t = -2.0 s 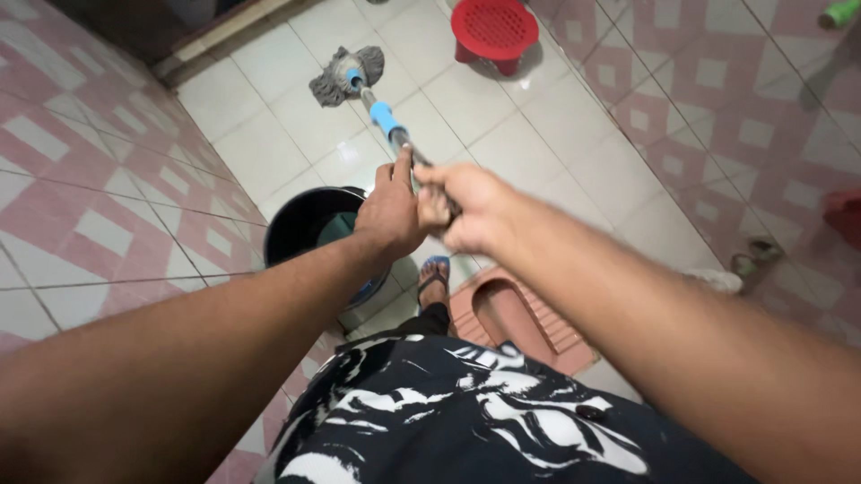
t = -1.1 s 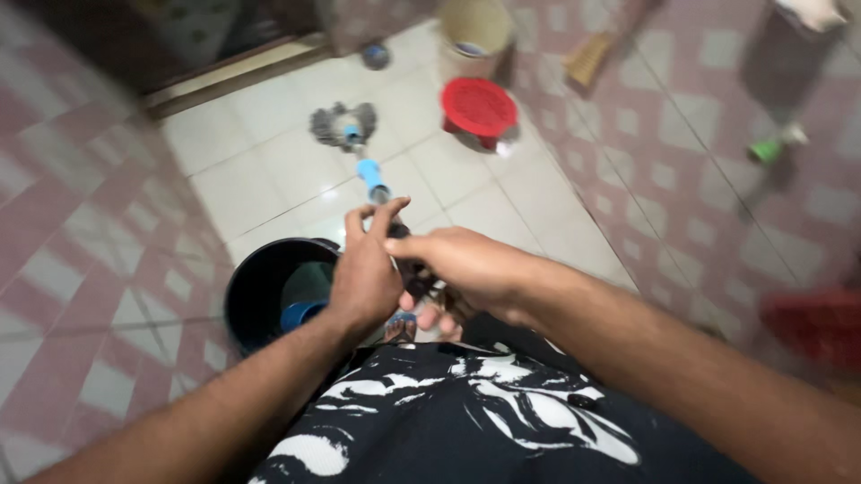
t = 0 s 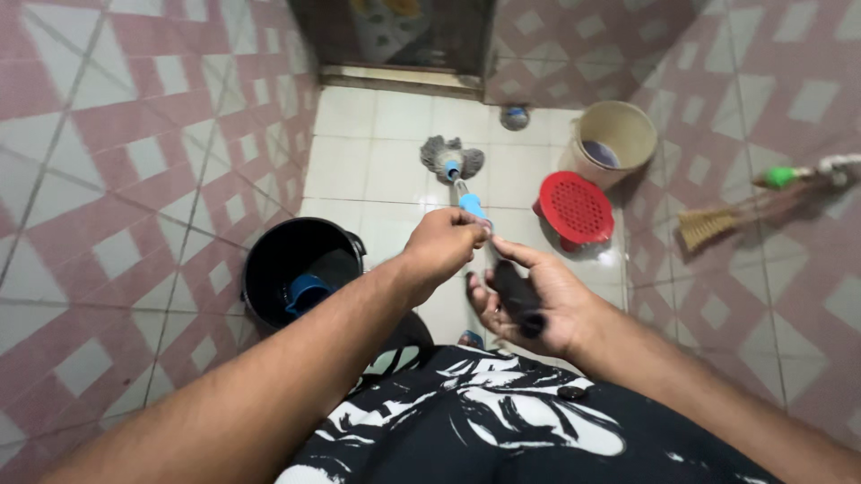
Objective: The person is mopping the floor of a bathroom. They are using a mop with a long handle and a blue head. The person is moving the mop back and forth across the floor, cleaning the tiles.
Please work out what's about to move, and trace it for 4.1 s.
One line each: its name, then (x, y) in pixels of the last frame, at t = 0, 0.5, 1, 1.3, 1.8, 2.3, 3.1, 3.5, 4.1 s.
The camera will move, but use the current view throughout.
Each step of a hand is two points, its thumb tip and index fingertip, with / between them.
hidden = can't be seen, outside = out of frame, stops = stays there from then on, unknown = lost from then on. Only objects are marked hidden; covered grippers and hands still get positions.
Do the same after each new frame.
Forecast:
mop with steel and blue handle: (472, 207) (510, 203) (516, 202) (513, 208) (520, 223) (629, 242) (741, 305) (710, 250) (671, 102)
left hand: (482, 232)/(483, 237) (532, 232)/(524, 248) (532, 228)/(514, 247) (529, 233)/(517, 258) (543, 243)/(528, 265) (661, 295)/(647, 310) (753, 348)/(735, 355) (742, 287)/(720, 291) (694, 104)/(686, 127)
right hand: (494, 237)/(486, 275) (560, 255)/(545, 274) (536, 250)/(536, 268) (523, 249)/(528, 267) (526, 292)/(535, 302) (669, 368)/(674, 394) (771, 420)/(801, 450) (710, 331)/(736, 354) (658, 118)/(650, 124)

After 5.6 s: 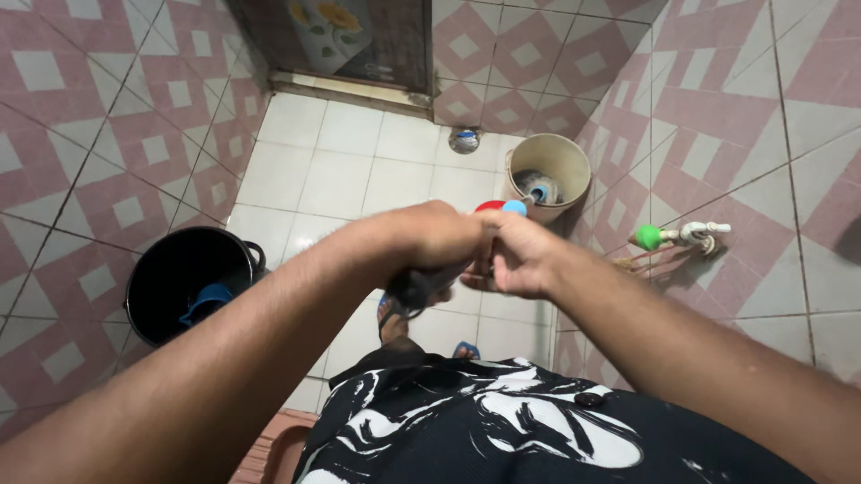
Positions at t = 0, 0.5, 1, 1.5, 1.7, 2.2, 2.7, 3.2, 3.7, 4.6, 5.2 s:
mop with steel and blue handle: (513, 210) (519, 210) (496, 191) (412, 137) (385, 143) (449, 175) (455, 189) (439, 179) (482, 192) (494, 204) (506, 196)
left hand: (482, 257)/(463, 279) (506, 234)/(501, 253) (489, 239)/(476, 242) (320, 177)/(308, 191) (300, 159)/(292, 170) (420, 202)/(418, 219) (440, 261)/(435, 262) (359, 209)/(352, 218) (467, 234)/(458, 245) (462, 237)/(511, 252) (496, 212)/(477, 228)
right hand: (469, 218)/(459, 232) (482, 228)/(482, 238) (468, 215)/(473, 233) (394, 150)/(386, 161) (383, 142)/(375, 161) (446, 192)/(447, 198) (470, 171)/(436, 206) (446, 144)/(415, 183) (473, 196)/(464, 204) (466, 212)/(478, 241) (492, 186)/(490, 222)

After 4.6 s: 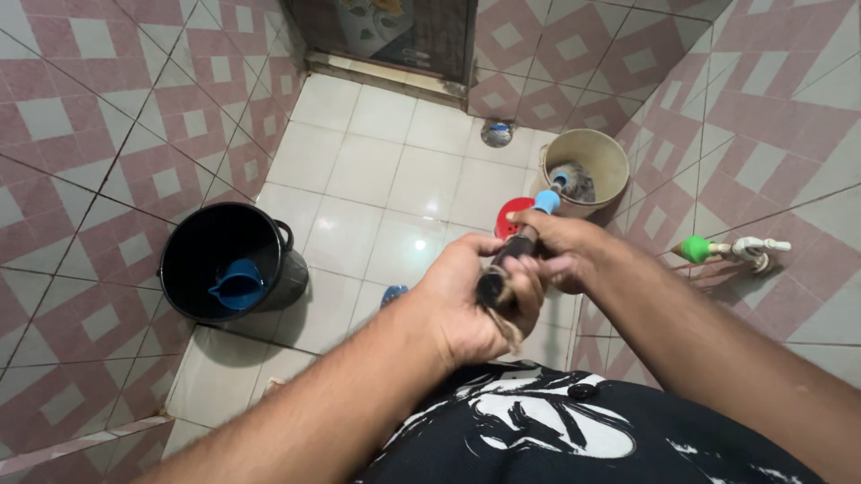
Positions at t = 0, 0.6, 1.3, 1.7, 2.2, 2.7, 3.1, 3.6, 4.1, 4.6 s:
mop with steel and blue handle: (545, 204) (559, 197) (557, 214) (566, 200) (523, 198) (478, 132) (466, 112) (480, 112) (484, 105) (500, 105)
left hand: (516, 236)/(568, 257) (554, 213)/(532, 229) (578, 269)/(566, 282) (586, 235)/(572, 253) (542, 169)/(533, 181) (453, 132)/(447, 138) (448, 120)/(431, 126) (471, 123)/(463, 130) (458, 98)/(436, 102) (513, 87)/(491, 90)
right hand: (509, 210)/(518, 240) (540, 185)/(535, 222) (521, 223)/(516, 243) (526, 206)/(518, 224) (532, 170)/(521, 183) (520, 173)/(492, 184) (505, 186)/(483, 182) (528, 164)/(501, 172) (552, 177)/(525, 188) (577, 189)/(549, 197)

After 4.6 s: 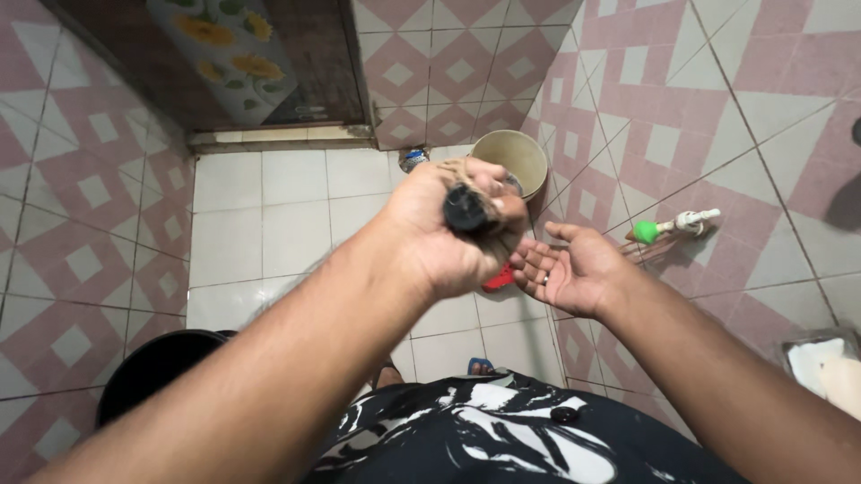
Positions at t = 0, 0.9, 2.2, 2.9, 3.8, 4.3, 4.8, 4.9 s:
mop with steel and blue handle: (482, 196) (497, 186) (496, 197) (478, 205) (418, 244) (395, 249) (397, 256) (394, 256)
left hand: (488, 176)/(469, 186) (504, 196)/(481, 205) (481, 217)/(466, 223) (459, 235)/(465, 238) (364, 332)/(366, 323) (347, 349)/(352, 340) (326, 368)/(318, 371) (314, 367)/(305, 382)
right hand: (546, 225)/(525, 240) (556, 229)/(531, 243) (558, 237)/(533, 250) (561, 235)/(535, 249) (447, 257)/(436, 279) (424, 270)/(413, 292) (446, 263)/(433, 285) (450, 256)/(439, 277)

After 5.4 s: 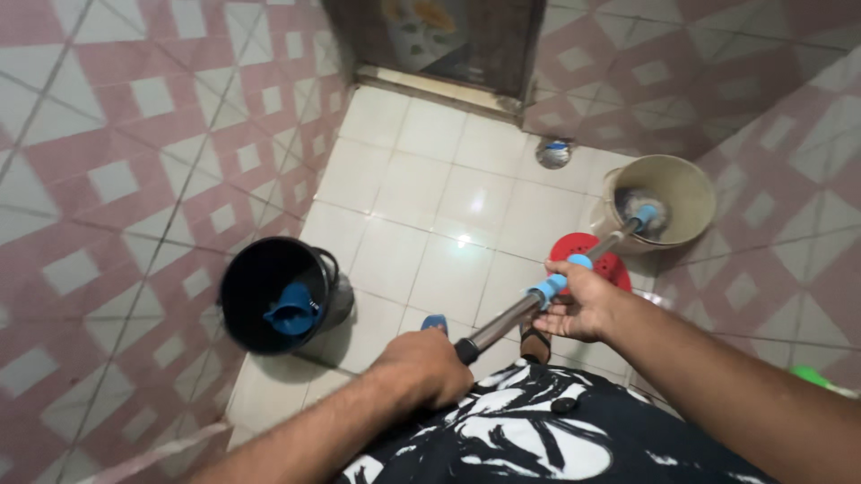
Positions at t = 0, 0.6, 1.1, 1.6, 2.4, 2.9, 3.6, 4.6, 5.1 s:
mop with steel and blue handle: (565, 276) (554, 316) (478, 363) (401, 402) (318, 471) (340, 479) outside (425, 482) outside
left hand: (458, 377)/(437, 373) outside outside outside outside outside outside (495, 448)/(497, 452) outside
right hand: (547, 264)/(540, 291) (524, 315)/(533, 339) (464, 354)/(473, 379) (405, 381)/(414, 405) (353, 451)/(375, 447) outside outside outside outside

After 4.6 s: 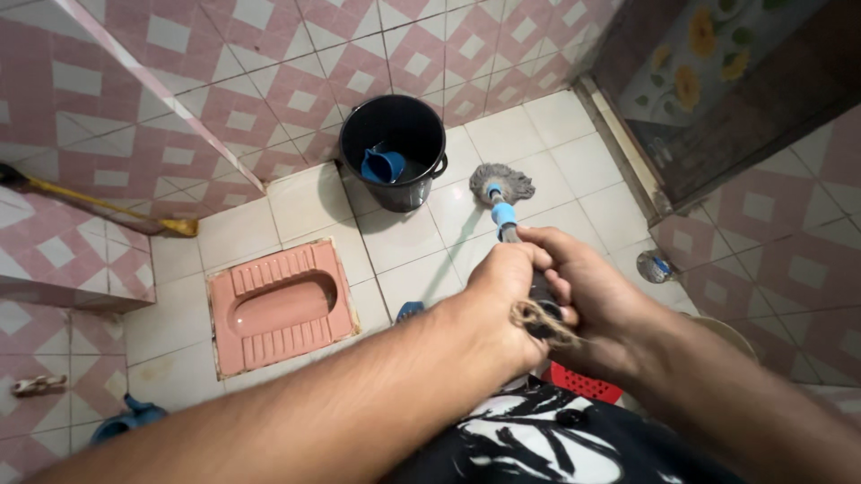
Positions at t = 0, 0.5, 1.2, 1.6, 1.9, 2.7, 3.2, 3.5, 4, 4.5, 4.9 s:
mop with steel and blue handle: (503, 218) (446, 275) (375, 275) (375, 271) (355, 296) (126, 295) (117, 295) (107, 283) (63, 234) (53, 160) (53, 156)
left hand: (546, 258)/(547, 260) (451, 340)/(429, 362) (401, 335)/(396, 348) (422, 329)/(411, 346) (381, 399)/(370, 409) (41, 399)/outside (81, 399)/(46, 414) (65, 371)/(34, 375) (31, 334)/outside outside outside
right hand: (518, 226)/(548, 264) (424, 312)/(428, 333) (368, 303)/(381, 326) (379, 312)/(388, 321) (349, 361)/(338, 375) (195, 315)/(207, 333) (168, 312)/(170, 320) (124, 293)/(127, 307) (118, 271)/(121, 295) (29, 226)/(91, 202) (5, 204)/(62, 208)

